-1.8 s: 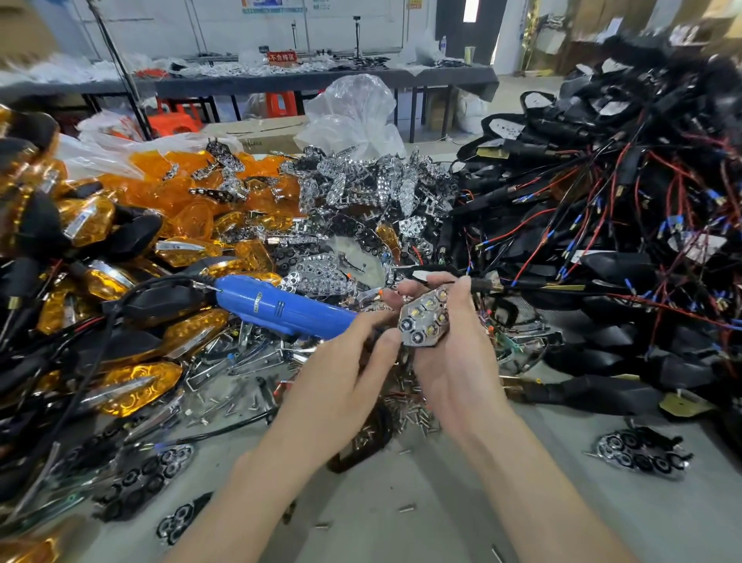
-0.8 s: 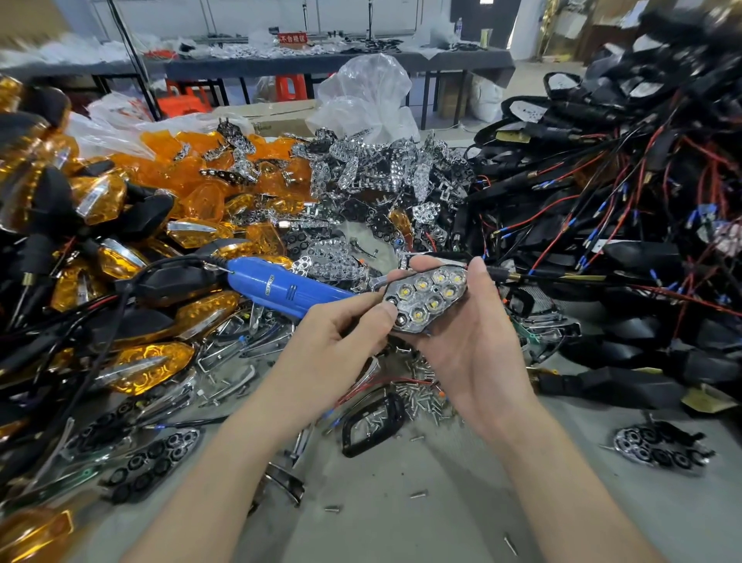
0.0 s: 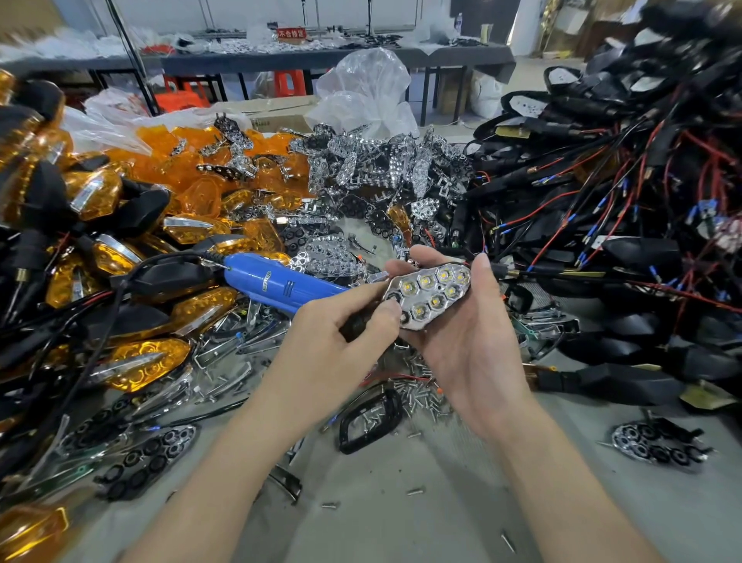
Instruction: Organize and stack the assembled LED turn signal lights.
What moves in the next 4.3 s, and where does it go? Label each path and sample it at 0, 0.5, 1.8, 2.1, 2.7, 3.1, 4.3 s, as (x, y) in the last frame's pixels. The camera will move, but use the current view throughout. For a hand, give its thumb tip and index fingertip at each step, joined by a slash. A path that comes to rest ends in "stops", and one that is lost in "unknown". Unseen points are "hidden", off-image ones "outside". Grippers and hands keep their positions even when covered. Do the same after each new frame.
black turn signal housing with chrome LED reflector and wires: (428, 293) (420, 291) (430, 288) (448, 290) (451, 283) (436, 286) (418, 315)
amber lens cover: (262, 234) (262, 234) (262, 234) (263, 227) (264, 217) (298, 248) (312, 274)
left hand: (396, 300)/(420, 294) (394, 302)/(413, 306) (413, 313)/(409, 334) (283, 201)/(297, 197) (248, 217)/(256, 208) (293, 252)/(313, 233) (305, 272)/(322, 256)
right hand: (474, 255)/(409, 253) (435, 265)/(393, 263) (412, 283)/(394, 284) (437, 272)/(420, 273) (429, 275)/(424, 269) (409, 312)/(410, 265) (404, 317)/(416, 288)

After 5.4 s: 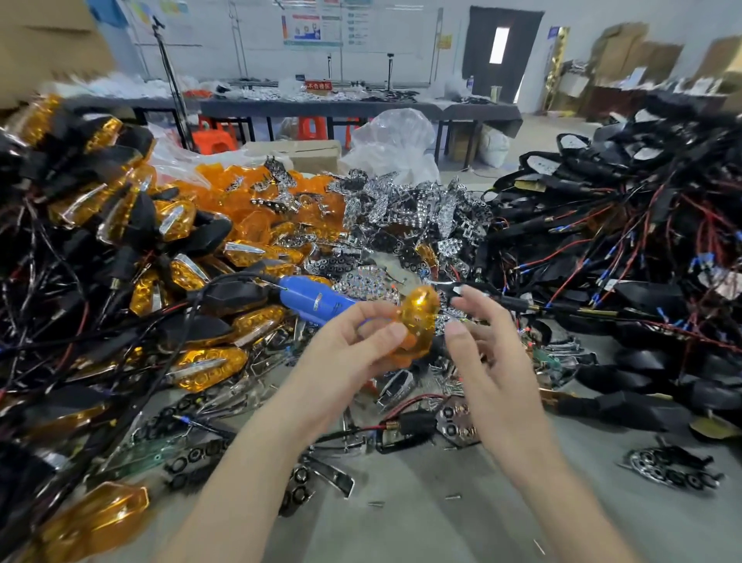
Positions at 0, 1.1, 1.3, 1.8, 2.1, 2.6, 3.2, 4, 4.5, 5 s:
amber lens cover: (416, 324) (484, 298) (476, 295) (434, 299) (425, 296) (421, 301) (420, 303) (430, 302) (443, 308) (437, 315)
chrome trim strip: hidden (381, 343) (370, 318) (395, 313) (398, 315) (397, 317) (401, 314) (412, 315) (427, 322) (422, 332)
left hand: (400, 333)/(399, 315) (385, 353)/(396, 338) (382, 333)/(381, 296) (396, 312)/(381, 291) (399, 315)/(384, 293) (397, 318)/(387, 300) (400, 315)/(390, 288) (395, 321)/(393, 286) (412, 325)/(412, 299) (425, 334)/(420, 323)
right hand: (455, 326)/(450, 292) (491, 296)/(481, 281) (487, 296)/(472, 284) (438, 309)/(453, 285) (434, 313)/(445, 288) (431, 317)/(437, 294) (432, 322)/(436, 301) (455, 310)/(453, 294) (435, 328)/(446, 299) (428, 332)/(442, 324)

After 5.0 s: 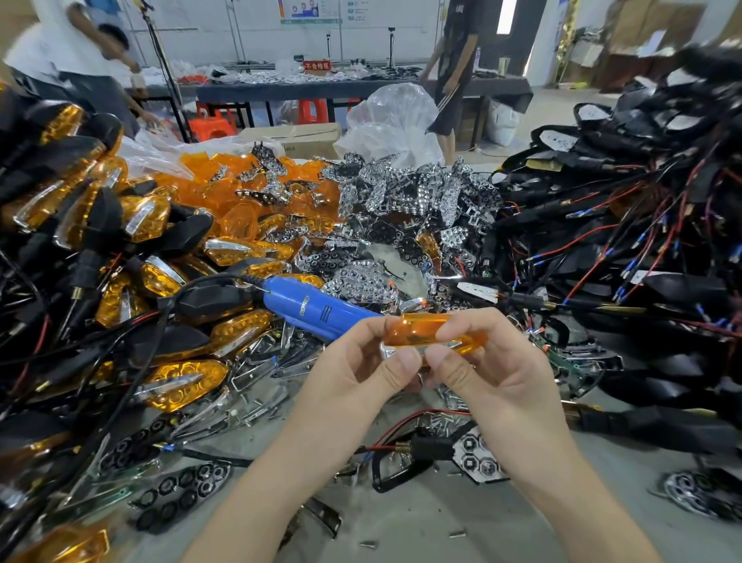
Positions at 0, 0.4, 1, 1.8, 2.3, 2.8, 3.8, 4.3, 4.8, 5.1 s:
black turn signal housing with chrome LED reflector and wires: (480, 454) (480, 454) (480, 454) (480, 454) (480, 454) (466, 377) (448, 310) (456, 313) (449, 316) (442, 321)
amber lens cover: (434, 333) (432, 336) (435, 338) (438, 346) (450, 364) (426, 332) (366, 311) (375, 311) (378, 316) (382, 320)
chrome trim strip: (417, 348) (414, 355) (420, 347) (414, 354) (436, 360) (409, 336) hidden hidden hidden (370, 328)
left hand: (421, 351)/(417, 333) (415, 361)/(424, 346) (416, 349)/(420, 337) (448, 389)/(429, 342) (459, 390)/(445, 350) (433, 357)/(427, 323) (381, 328)/(374, 282) (396, 339)/(385, 274) (399, 347)/(388, 275) (402, 354)/(394, 282)
right hand: (424, 352)/(440, 343) (430, 360)/(443, 355) (426, 351)/(435, 324) (438, 333)/(436, 311) (518, 434)/(520, 411) (469, 345)/(475, 355) (446, 322)/(429, 294) (448, 336)/(433, 287) (440, 331)/(432, 281) (432, 337)/(424, 285)

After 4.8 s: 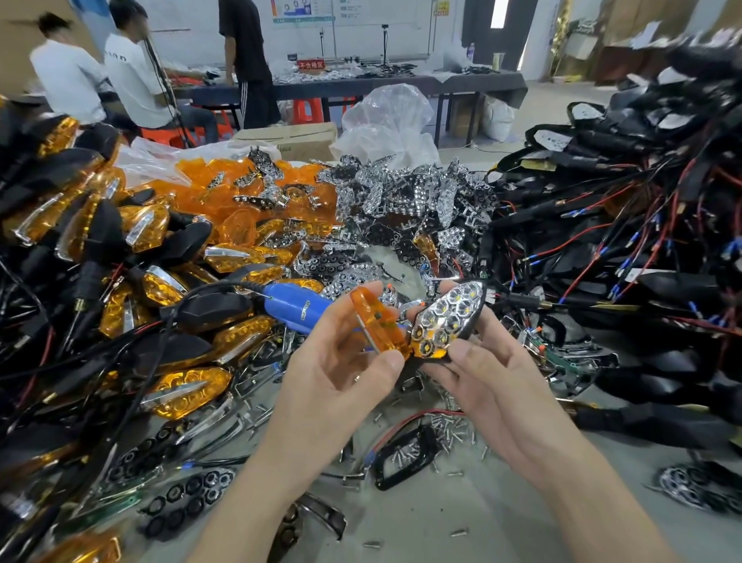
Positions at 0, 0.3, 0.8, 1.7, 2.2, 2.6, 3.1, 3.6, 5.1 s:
black turn signal housing with chrome LED reflector and wires: (448, 322) (442, 326) (435, 333) (429, 341) (425, 341) (428, 346) (427, 337) (416, 340) (422, 366)
amber lens cover: (379, 324) (383, 328) (388, 333) (405, 342) (405, 344) (428, 341) (429, 345) (419, 350) (419, 357)
chrome trim strip: hidden (371, 336) (376, 342) (389, 346) (389, 349) (410, 361) (423, 366) (421, 367) (422, 339)
left hand: (400, 354)/(387, 284) (403, 361)/(393, 290) (403, 369)/(394, 298) (407, 380)/(411, 310) (413, 386)/(414, 308) (431, 384)/(422, 307) (408, 356)/(412, 313) (414, 354)/(411, 324) (423, 386)/(417, 321)
right hand: (440, 338)/(431, 287) (432, 343)/(423, 291) (421, 355)/(416, 299) (410, 366)/(404, 314) (415, 366)/(402, 315) (422, 341)/(411, 310) (442, 341)/(418, 311) (433, 335)/(414, 306) (443, 325)/(421, 322)

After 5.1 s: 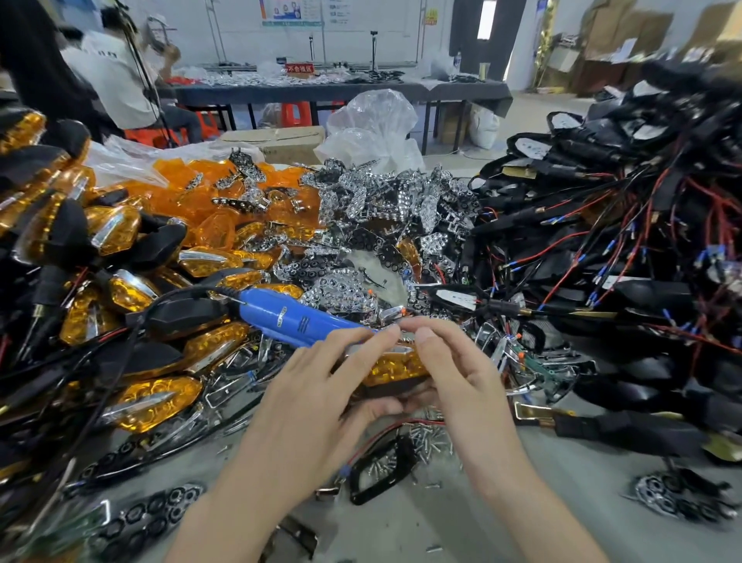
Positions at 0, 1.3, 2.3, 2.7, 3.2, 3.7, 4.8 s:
black turn signal housing with chrome LED reflector and wires: (397, 374) (379, 349) (432, 330) (457, 324) (453, 322) (446, 323) (416, 338)
amber lens cover: (394, 364) (389, 326) hidden hidden hidden hidden (443, 326)
left hand: (398, 395)/(393, 328) (363, 358)/(375, 331) (361, 349)/(360, 323) (437, 461)/(432, 453) (417, 470)/(423, 456) (442, 416)/(439, 420) (396, 346)/(404, 344)
right hand: (418, 332)/(396, 329) (386, 353)/(382, 331) (429, 326)/(414, 310) (454, 310)/(446, 305) (449, 308)/(441, 304) (430, 321)/(435, 310) (382, 356)/(395, 327)

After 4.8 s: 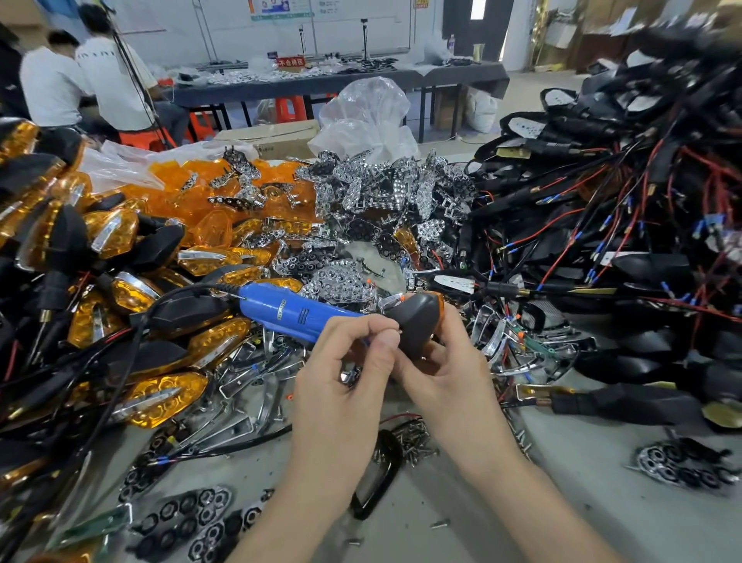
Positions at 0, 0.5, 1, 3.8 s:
black turn signal housing with chrome LED reflector and wires: (413, 323) (415, 323) (420, 324) (469, 315)
amber lens cover: (439, 309) (438, 309) (446, 317) (489, 312)
small silver screw: (398, 332) (412, 332) (423, 332) (450, 303)
blue electric screwdriver: (313, 319) (313, 319) (313, 319) (317, 204)
left hand: (393, 331)/(401, 328) (400, 330)/(401, 324) (296, 345)/(297, 342) (329, 182)/(329, 188)
right hand: (379, 341)/(393, 313) (381, 345)/(394, 317) (393, 334)/(401, 319) (426, 309)/(435, 307)

